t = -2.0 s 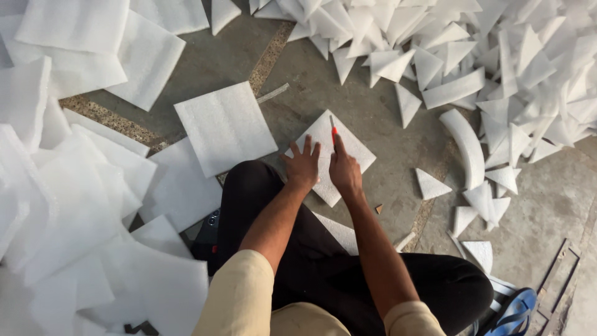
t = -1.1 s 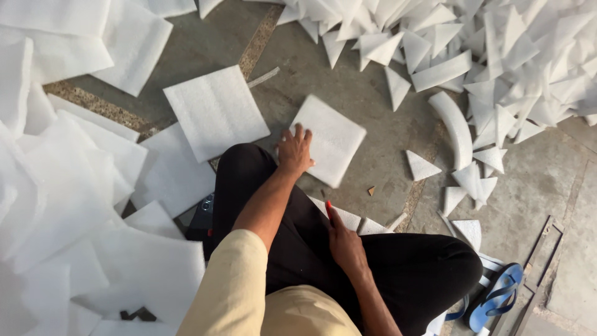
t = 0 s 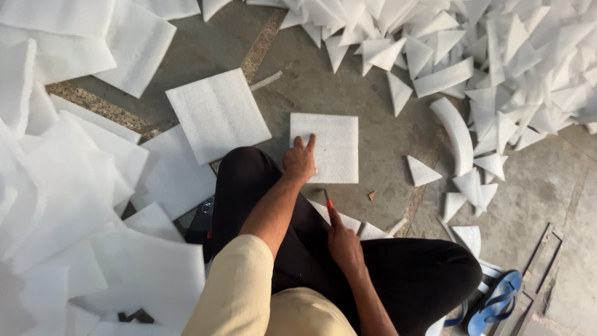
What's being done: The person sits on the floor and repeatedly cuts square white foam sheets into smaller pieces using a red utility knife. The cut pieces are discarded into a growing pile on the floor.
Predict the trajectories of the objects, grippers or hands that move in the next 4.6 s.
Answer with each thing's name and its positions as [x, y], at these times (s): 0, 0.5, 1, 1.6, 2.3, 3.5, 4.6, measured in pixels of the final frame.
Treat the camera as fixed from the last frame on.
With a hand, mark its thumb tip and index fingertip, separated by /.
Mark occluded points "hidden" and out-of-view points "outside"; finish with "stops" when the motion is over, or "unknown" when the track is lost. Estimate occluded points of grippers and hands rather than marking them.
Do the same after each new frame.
red utility knife: [330, 207] [333, 180] [326, 129] [346, 198] [364, 173] [337, 173] [378, 165]
square white foam sheet: [324, 148] [325, 145] [323, 146] [324, 150] [342, 173] [323, 183] [328, 207]
left hand: [314, 170]/[310, 136] [311, 162]/[315, 138] [312, 166]/[313, 132] [311, 165]/[317, 140] [343, 170]/[334, 155] [316, 201]/[317, 173] [333, 213]/[347, 175]
right hand: [332, 226]/[334, 201] [333, 201]/[340, 179] [325, 146]/[329, 123] [343, 218]/[351, 207] [352, 180]/[347, 178] [322, 194]/[330, 172] [373, 167]/[360, 165]

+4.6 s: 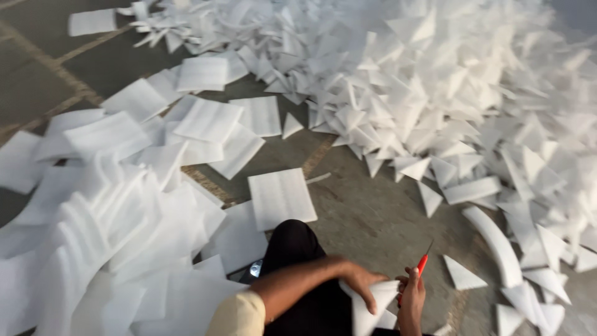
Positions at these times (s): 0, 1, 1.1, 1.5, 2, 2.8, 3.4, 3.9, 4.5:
red utility knife: [421, 267] [398, 271] [398, 273] [411, 277] [378, 256] [372, 243] [380, 287] [365, 216] [375, 293]
square white foam sheet: [282, 198] [284, 203] [287, 199] [371, 227] [368, 242] [366, 241] [367, 236] stops
left hand: [375, 306]/[390, 274] [279, 229]/[280, 207] [285, 220]/[286, 203] [347, 247]/[359, 240] [355, 270]/[359, 234] [355, 264]/[360, 234] [358, 272]/[360, 236] [355, 267]/[355, 229] [357, 267]/[357, 229]
right hand: [416, 268]/[405, 268] [394, 274]/[387, 279] [392, 276]/[387, 281] [398, 290]/[402, 283] [376, 274]/[384, 252] [375, 258]/[375, 241] [382, 307]/[386, 282] [366, 232]/[368, 214] [380, 309]/[378, 286]

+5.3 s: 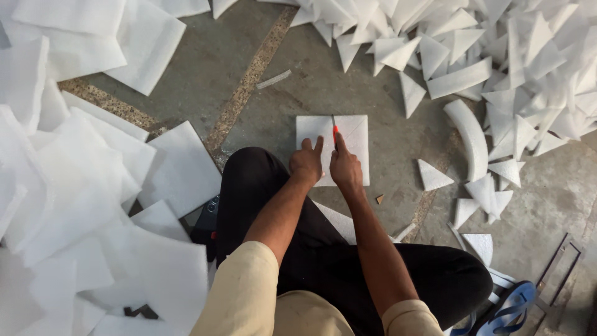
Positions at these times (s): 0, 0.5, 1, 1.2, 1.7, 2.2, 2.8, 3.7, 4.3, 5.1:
red utility knife: [336, 135] [338, 206] [342, 186] [340, 153] [337, 125] [352, 202] [386, 171] [362, 174] [356, 181] [393, 168]
square white foam sheet: [332, 150] [333, 151] [335, 144] [332, 144] [333, 142] [336, 143] [345, 165] [340, 173] [334, 175] [361, 171]
left hand: [323, 175]/[318, 136] [323, 174]/[319, 137] [320, 160]/[324, 139] [324, 169]/[325, 131] [323, 166]/[324, 132] [323, 164]/[328, 134] [333, 151]/[317, 123] [340, 166]/[338, 152] [332, 155]/[328, 134] [355, 171]/[346, 153]
right hand: [335, 154]/[340, 132] [341, 224]/[343, 201] [342, 205]/[348, 183] [340, 172]/[346, 150] [337, 144]/[341, 123] [352, 222]/[360, 205] [373, 169]/[370, 166] [346, 183]/[339, 180] [339, 195]/[349, 182] [379, 186]/[393, 174]

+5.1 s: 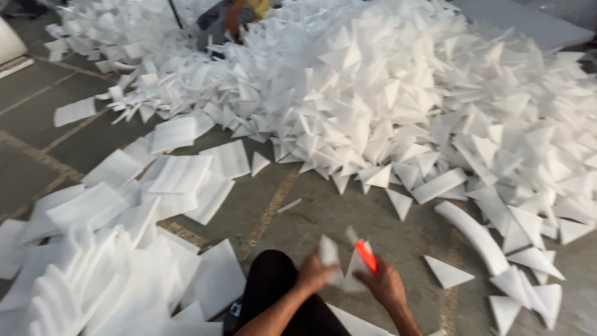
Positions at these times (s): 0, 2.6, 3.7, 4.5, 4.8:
red utility knife: [367, 257] [362, 227] [409, 255] [367, 265] [332, 261]
square white foam sheet: hidden [109, 241] [354, 280] [315, 246] [318, 246]
left hand: [334, 265]/[328, 253] [101, 248]/[94, 241] [328, 234]/[329, 231] [305, 253]/[303, 226] [308, 266]/[304, 241]
right hand: [358, 275]/[372, 264] [338, 251]/[349, 246] [393, 260]/[389, 268] [360, 278]/[368, 265] [334, 277]/[340, 255]

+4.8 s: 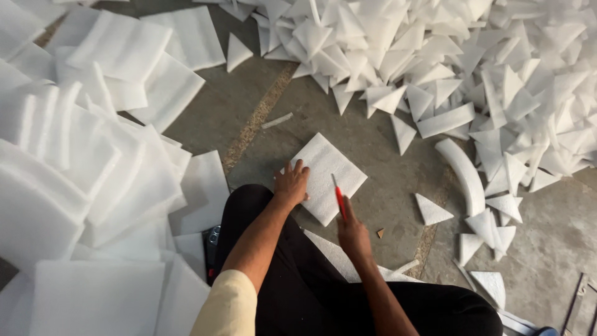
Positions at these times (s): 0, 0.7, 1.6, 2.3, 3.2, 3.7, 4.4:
red utility knife: [340, 200] [323, 149] [340, 220] [324, 151] [331, 180] [329, 166] [340, 231]
left hand: [308, 198]/[306, 169] [311, 201]/[310, 164] [313, 202]/[307, 171] [309, 200]/[310, 166] [320, 210]/[313, 170] [320, 208]/[313, 168] [317, 197]/[317, 179]
right hand: [340, 217]/[349, 194] [323, 164]/[325, 143] [344, 241]/[348, 218] [327, 168]/[327, 149] [334, 199]/[337, 178] [332, 183]/[333, 164] [344, 254]/[347, 230]

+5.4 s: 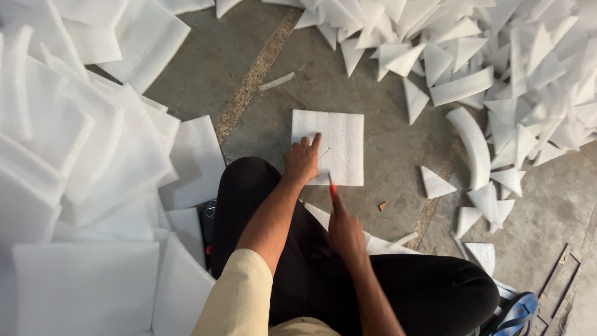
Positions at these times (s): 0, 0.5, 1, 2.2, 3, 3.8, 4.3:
red utility knife: [333, 192] [371, 170] [359, 172] [349, 183] [357, 166] [382, 185] [368, 174]
square white foam sheet: [327, 147] [337, 169] [340, 174] [334, 203] [333, 209] hidden hidden
left hand: [316, 173]/[317, 134] [312, 175]/[318, 151] [341, 171]/[327, 154] [328, 213]/[329, 188] [344, 212]/[342, 171] outside [122, 98]/[94, 68]
right hand: [336, 213]/[339, 189] [364, 183]/[371, 175] [353, 173]/[349, 168] [330, 201]/[341, 179] [361, 179]/[352, 180] [388, 176]/[368, 176] [354, 180]/[353, 176]

